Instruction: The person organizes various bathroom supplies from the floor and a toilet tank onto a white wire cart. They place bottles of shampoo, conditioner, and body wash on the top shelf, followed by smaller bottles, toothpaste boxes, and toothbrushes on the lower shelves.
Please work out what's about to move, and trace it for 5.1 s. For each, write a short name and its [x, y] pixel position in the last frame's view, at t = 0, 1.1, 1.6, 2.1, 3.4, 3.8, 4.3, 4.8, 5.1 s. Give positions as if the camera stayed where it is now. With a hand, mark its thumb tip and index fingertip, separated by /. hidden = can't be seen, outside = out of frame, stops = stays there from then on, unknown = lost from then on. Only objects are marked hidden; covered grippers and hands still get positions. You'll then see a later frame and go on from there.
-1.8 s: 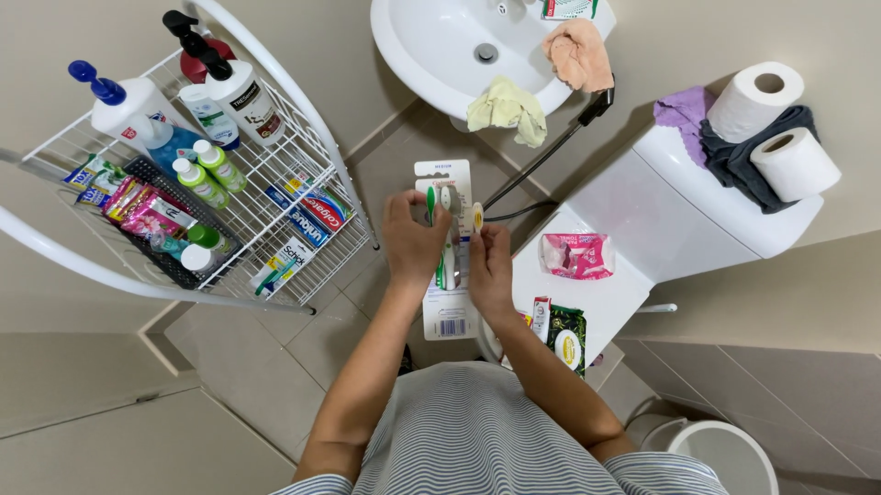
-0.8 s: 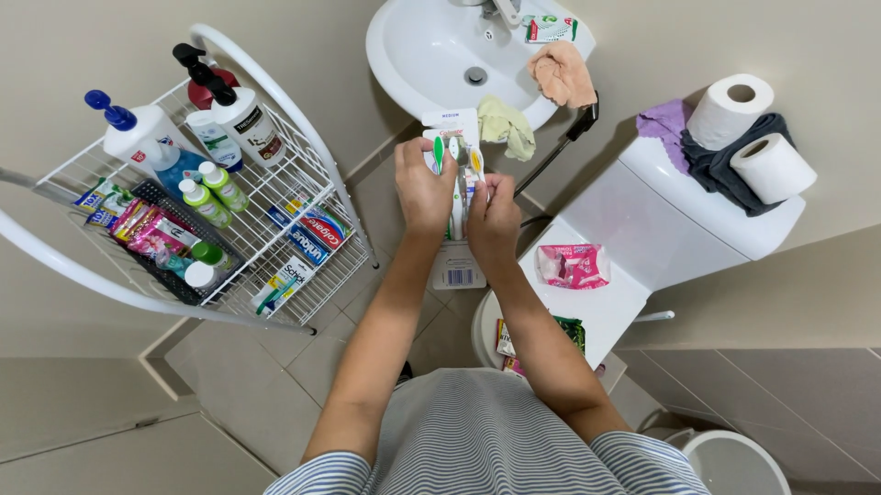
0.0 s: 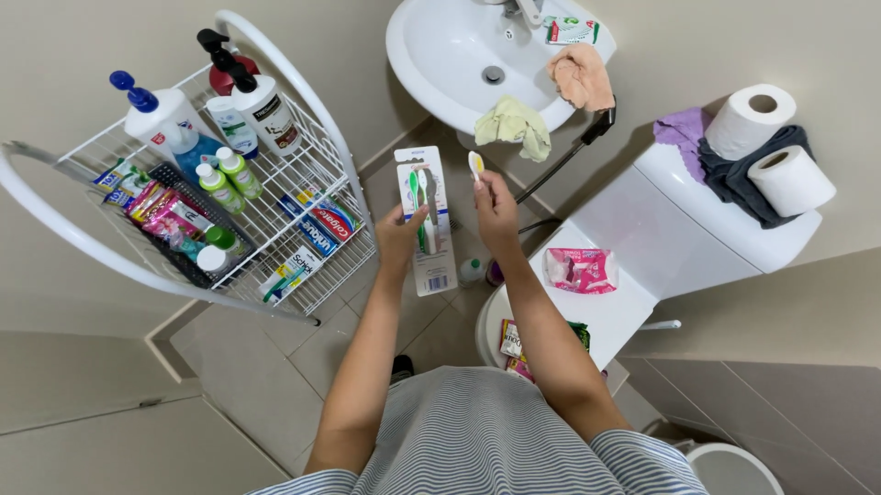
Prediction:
toothbrush blister pack: [425, 220] [427, 251] [427, 248] [429, 249] [344, 283] [332, 306] [349, 324] [342, 315] [348, 283]
yellow toothbrush: [479, 179] [451, 200] [435, 226] [436, 237] [353, 272] [339, 293] [353, 307] [341, 302] [348, 274]
left hand: [425, 209]/[427, 205] [422, 234]/[426, 233] [423, 229]/[427, 233] [424, 232]/[424, 229] [348, 273]/[340, 263] [322, 300]/[323, 293] [332, 311]/[339, 319] [324, 312]/[329, 315] [344, 295]/[338, 294]
right hand: [476, 184]/[471, 178] [458, 194]/[447, 188] [437, 218]/[430, 216] [432, 215]/[436, 187] [351, 247]/[350, 235] [336, 267]/[335, 254] [343, 283]/[345, 266] [383, 331]/[383, 329] [380, 299]/[380, 300]

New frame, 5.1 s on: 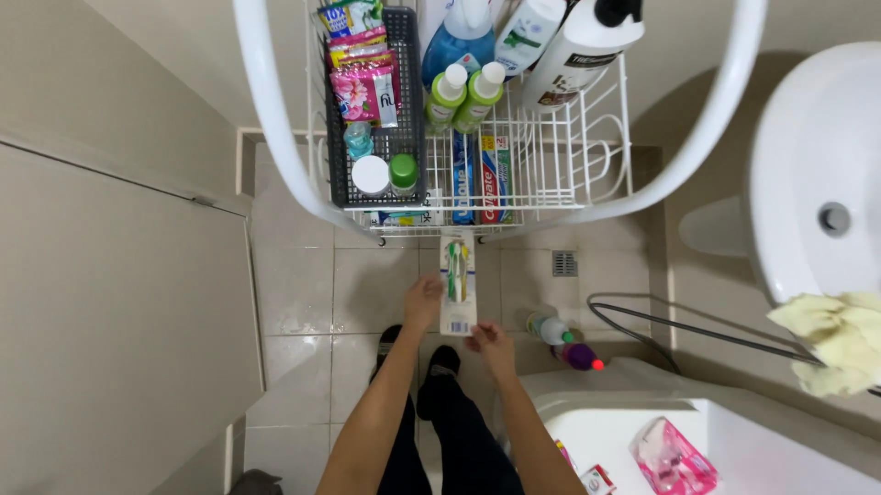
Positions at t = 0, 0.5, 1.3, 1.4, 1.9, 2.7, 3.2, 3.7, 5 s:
toothbrush blister pack: [457, 281] [475, 182] [464, 182] stops
yellow toothbrush: [464, 268] [484, 172] hidden hidden hidden hidden hidden hidden hidden
red and white toothpaste tube: [597, 481] [597, 481] [597, 481] [597, 481] [597, 481] [597, 481] [597, 481] outside [488, 383]
left hand: [442, 284]/[435, 273] [465, 250]/[457, 233] [467, 260]/[458, 239] [467, 271]/[462, 253] [474, 368]/[478, 360] [521, 479]/[506, 474] outside outside [472, 394]/[475, 391]
right hand: [474, 327]/[471, 324] [490, 230]/[489, 227] [481, 244]/[489, 232] [481, 267]/[487, 255] [491, 375]/[500, 366] outside outside outside [480, 415]/[472, 411]

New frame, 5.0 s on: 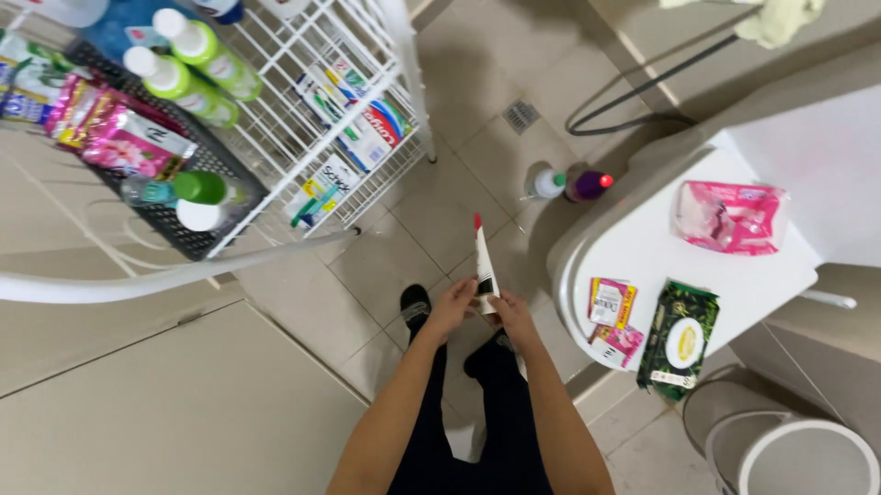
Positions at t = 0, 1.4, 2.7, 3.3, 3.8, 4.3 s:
red and white toothpaste tube: [485, 265] [351, 194] [336, 178] [328, 166] stops
left hand: [474, 285]/[480, 280] [371, 214]/[366, 205] [348, 180]/[338, 173] [365, 226]/[360, 222] [430, 275]/[423, 284] [517, 306]/[508, 313]
right hand: [492, 296]/[487, 298] [385, 220]/[368, 201] [387, 215]/[382, 192] [397, 233]/[397, 225] [447, 263]/[451, 274] [568, 344]/[574, 331]

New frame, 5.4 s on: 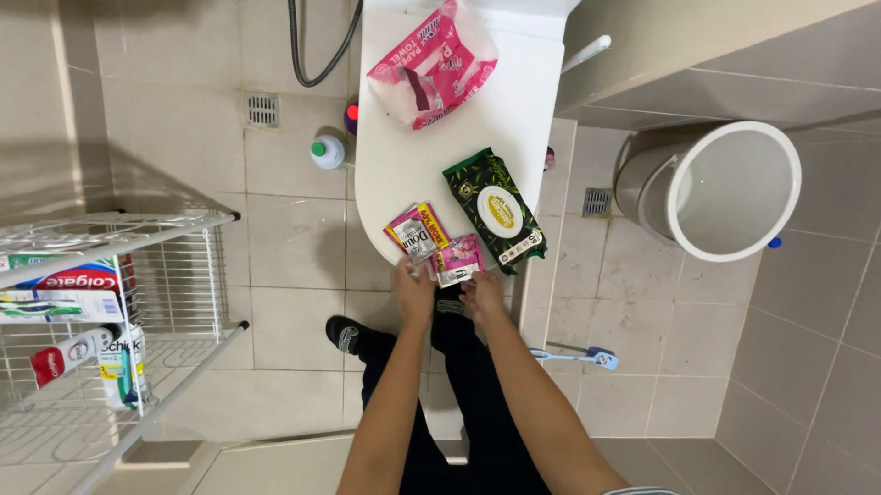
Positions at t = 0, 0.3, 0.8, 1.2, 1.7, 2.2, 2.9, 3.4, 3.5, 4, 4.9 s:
pink fabric softener sachets: [432, 241] [435, 247] [420, 236] [420, 239] [417, 238] [414, 247] [239, 383] outside outside outside outside
left hand: [426, 266]/[411, 256] [411, 250]/[389, 239] [404, 245]/[396, 238] [421, 249]/[416, 242] [406, 252]/[401, 232] [395, 255]/[393, 238] [214, 416]/[223, 412] outside outside outside outside
right hand: [472, 271]/[471, 275] [485, 276]/[485, 277] [438, 231]/[443, 221] [430, 246]/[443, 216] [429, 247]/[430, 223] [431, 250]/[429, 234] [255, 392]/[257, 369] outside outside outside outside

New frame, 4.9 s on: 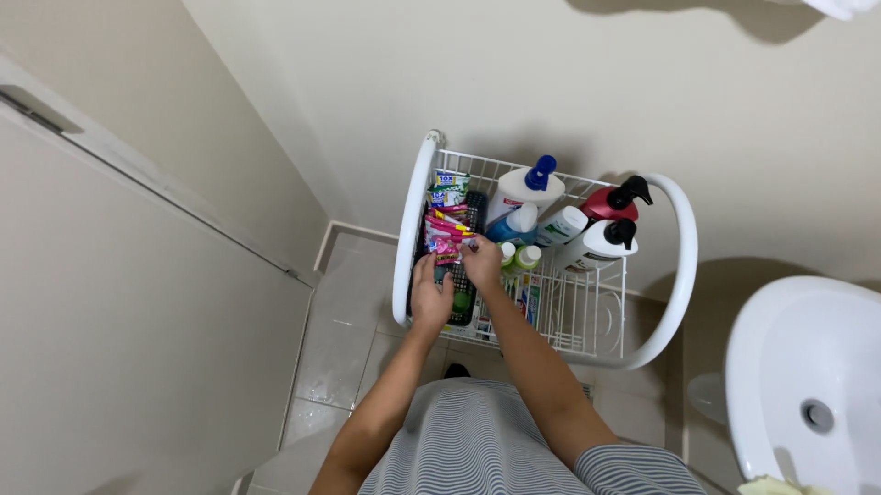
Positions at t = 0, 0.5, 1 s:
pink fabric softener sachets: [447, 239] [442, 242] [437, 254]
left hand: [449, 274]/[434, 251] [439, 286]/[428, 264] [436, 287]/[424, 264]
right hand: [460, 243]/[465, 238] [449, 252]/[461, 241] [449, 266]/[456, 250]

